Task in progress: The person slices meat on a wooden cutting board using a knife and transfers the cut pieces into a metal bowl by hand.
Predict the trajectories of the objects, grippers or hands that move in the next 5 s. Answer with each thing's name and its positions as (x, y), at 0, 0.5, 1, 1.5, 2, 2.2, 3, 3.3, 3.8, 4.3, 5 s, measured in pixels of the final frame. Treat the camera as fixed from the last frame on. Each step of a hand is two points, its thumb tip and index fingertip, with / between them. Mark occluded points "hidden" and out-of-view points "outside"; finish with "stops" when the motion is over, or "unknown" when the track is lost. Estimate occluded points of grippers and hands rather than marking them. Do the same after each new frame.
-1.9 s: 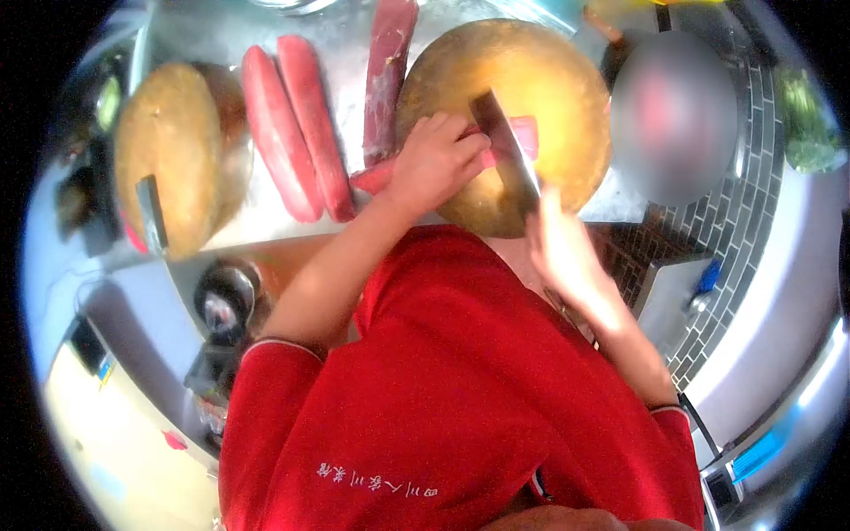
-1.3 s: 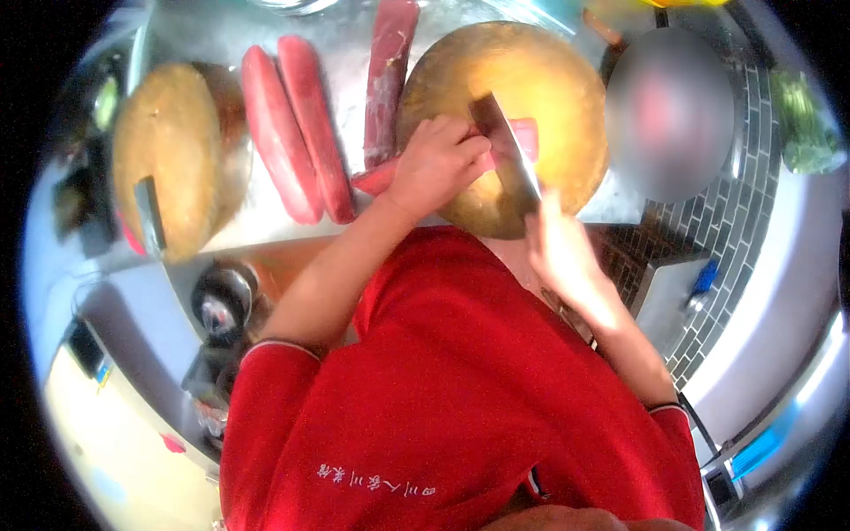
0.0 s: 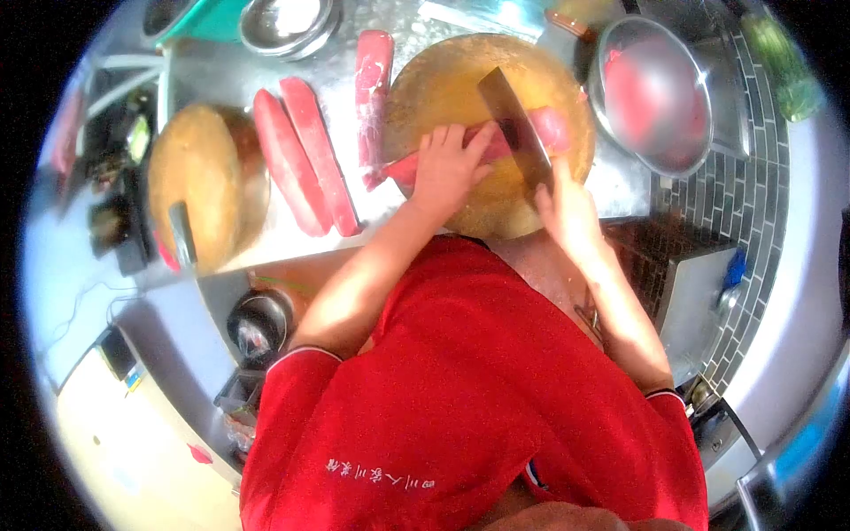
steel cleaver: (515, 125) (505, 122) (525, 148) (515, 133) (503, 115) (520, 145) (488, 108) (497, 110) (512, 137) (517, 149) (505, 121)
left hand: (485, 166)/(491, 126) (490, 148)/(494, 134) (493, 145)/(491, 135) (491, 145)/(489, 133) (492, 149)/(490, 137) (495, 147)/(489, 134) (492, 146)/(485, 135) (461, 147)/(476, 137) (469, 156)/(484, 140) (475, 141)/(475, 142) (470, 149)/(484, 137)
right hand: (545, 188)/(555, 170) (541, 192)/(545, 172) (558, 225)/(565, 204) (556, 217)/(560, 191) (541, 189)/(542, 163) (552, 219)/(557, 192) (521, 176)/(524, 151) (527, 180)/(535, 159) (548, 223)/(554, 200) (549, 227)/(556, 208) (538, 205)/(542, 176)

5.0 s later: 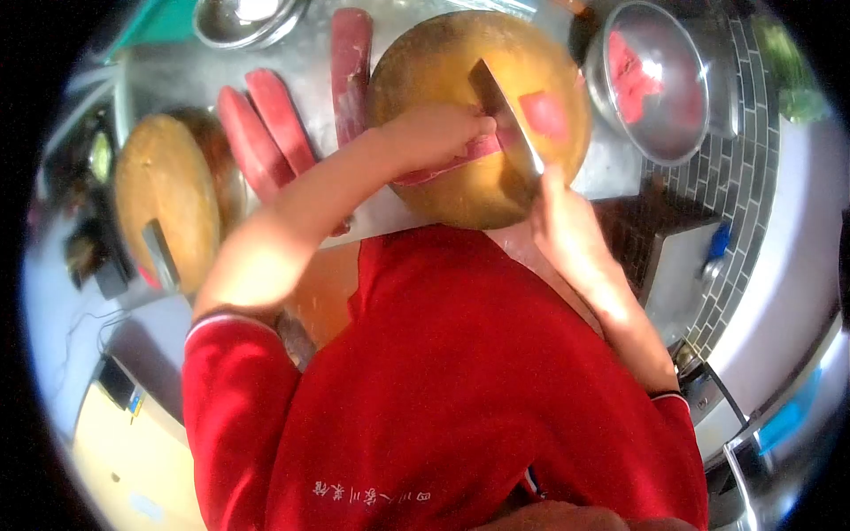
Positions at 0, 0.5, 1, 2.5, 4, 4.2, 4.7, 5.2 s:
steel cleaver: (507, 119) (482, 90) (483, 92) (511, 131) (688, 241) (666, 243) (714, 230) (593, 183)
raw meat strip with tapered end: (449, 157) (446, 157) (446, 153) (451, 162) hidden (536, 178) (536, 178) (495, 185)
small pile of meat slices: (543, 114) (543, 114) (543, 114) (543, 114) (682, 116) (688, 136) hidden hidden
left hand: (467, 146)/(481, 131) (474, 148)/(479, 140) (470, 147)/(472, 139) (465, 153)/(478, 137) (693, 135)/(699, 108) (666, 133)/(664, 122) (680, 151)/(686, 142) (483, 155)/(480, 147)
right hand: (542, 209)/(547, 181) (520, 175)/(524, 147) (515, 165)/(517, 132) (542, 188)/(546, 173) (659, 273)/(668, 265) (643, 277)/(649, 267) (679, 267)/(686, 261) (597, 245)/(603, 225)

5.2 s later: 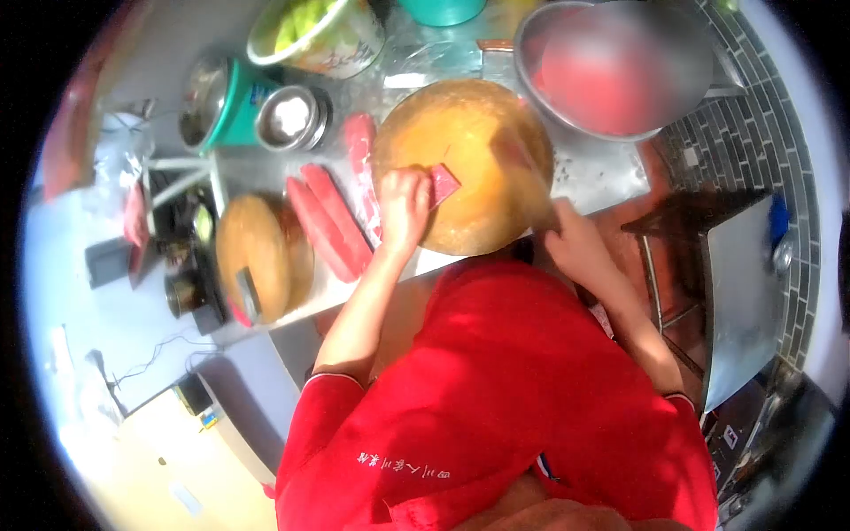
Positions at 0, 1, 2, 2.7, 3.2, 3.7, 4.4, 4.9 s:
steel cleaver: (521, 173) (448, 174) (459, 174) (430, 152) (452, 172) (460, 186) (440, 172) (427, 155)
raw meat strip with tapered end: (421, 195) (403, 194) (405, 192) (403, 194) (395, 191) (400, 192) stops
right hand: (551, 228)/(554, 208) (488, 230)/(488, 212) (489, 221)/(491, 203) (469, 202)/(467, 182) (479, 219)/(477, 195) (493, 234)/(490, 208) (483, 221)/(479, 204) (463, 194)/(460, 170)

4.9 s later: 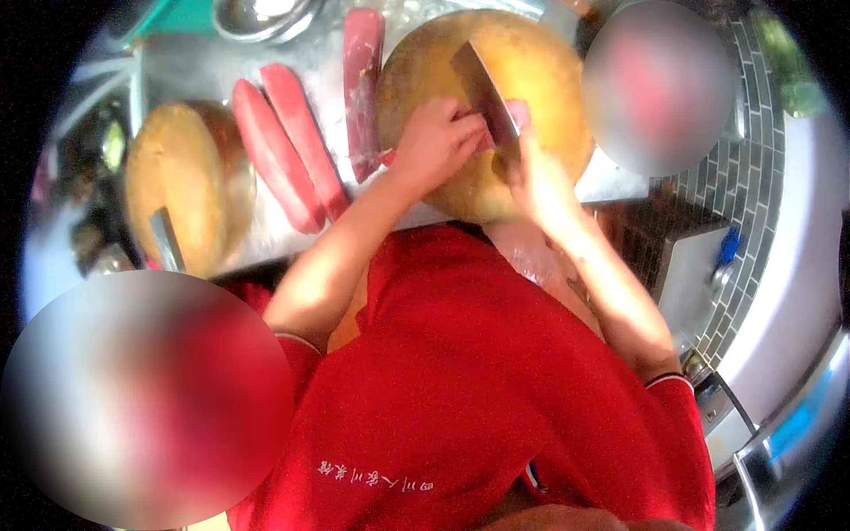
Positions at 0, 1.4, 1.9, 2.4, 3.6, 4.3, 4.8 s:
steel cleaver: (485, 100) (494, 122) (501, 110) (466, 86) (542, 91) (554, 143) (495, 133)
raw meat strip with tapered end: (438, 143) (433, 143) (437, 147) (433, 145) (422, 152) (417, 168) (433, 147)
pile of thin meat slices: (518, 114) (518, 114) (539, 115) stops
left hand: (476, 142)/(478, 130) (478, 138)/(477, 127) (474, 141)/(476, 127) (473, 145)/(472, 134) (472, 150)/(467, 145) (411, 196)/(411, 183) (462, 147)/(465, 135)
right hand: (519, 166)/(525, 136) (528, 199)/(535, 171) (537, 183)/(547, 164) (507, 166)/(512, 144) (567, 159)/(572, 127) (585, 199)/(591, 170) (529, 200)/(535, 178)

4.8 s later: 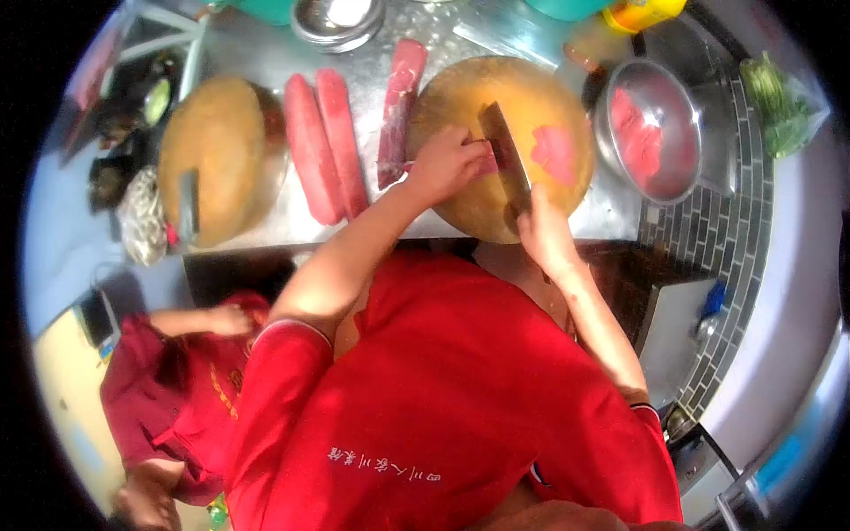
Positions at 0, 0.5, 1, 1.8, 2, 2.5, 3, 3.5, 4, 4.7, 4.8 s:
steel cleaver: (506, 155) (511, 174) (489, 122) (504, 157) (499, 152) (509, 170) (493, 132) (480, 122) (480, 122) (474, 115) (480, 122)
right hand: (528, 214)/(535, 196) (532, 247)/(541, 227) (513, 186)/(518, 166) (532, 230)/(538, 208) (522, 218)/(528, 194) (535, 241)/(539, 213) (519, 196)/(526, 175) (501, 183)/(508, 160) (505, 190)/(511, 158) (499, 171)/(504, 145) (508, 182)/(512, 158)

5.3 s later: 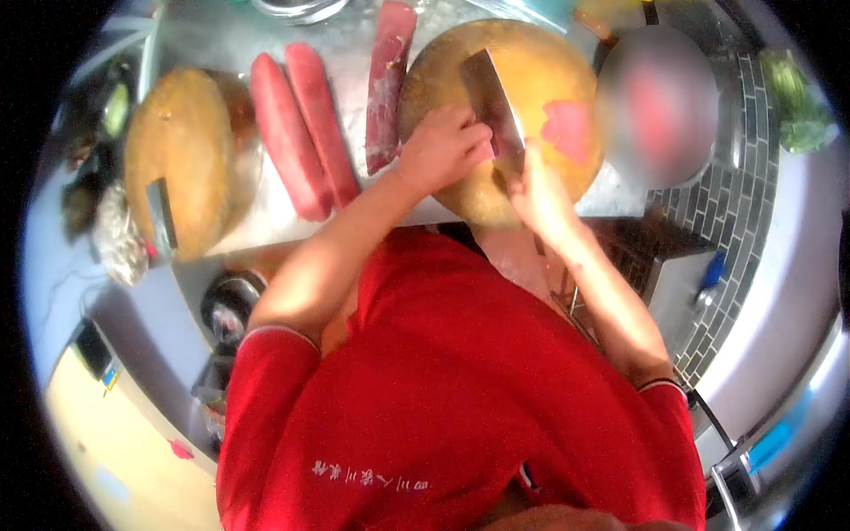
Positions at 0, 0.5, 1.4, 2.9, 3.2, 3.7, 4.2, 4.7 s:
steel cleaver: (493, 108) (494, 114) (497, 128) (479, 104) (511, 108) (619, 158) (597, 152) (693, 162)
pile of thin meat slices: (567, 129) (567, 129) (567, 129) (567, 129) (567, 129) (561, 132) (555, 116) (655, 107)
left hand: (485, 145)/(482, 136) (482, 147)/(478, 137) (476, 148)/(472, 142) (475, 144)/(475, 135) (476, 146)/(475, 139) (557, 157)/(555, 128) (597, 146)/(590, 112) (696, 149)/(701, 121)
right hand: (518, 182)/(525, 150) (521, 192)/(526, 166) (527, 207)/(534, 181) (506, 174)/(515, 142) (532, 160)/(542, 145) (620, 200)/(630, 189) (591, 201)/(584, 181) (675, 209)/(682, 192)

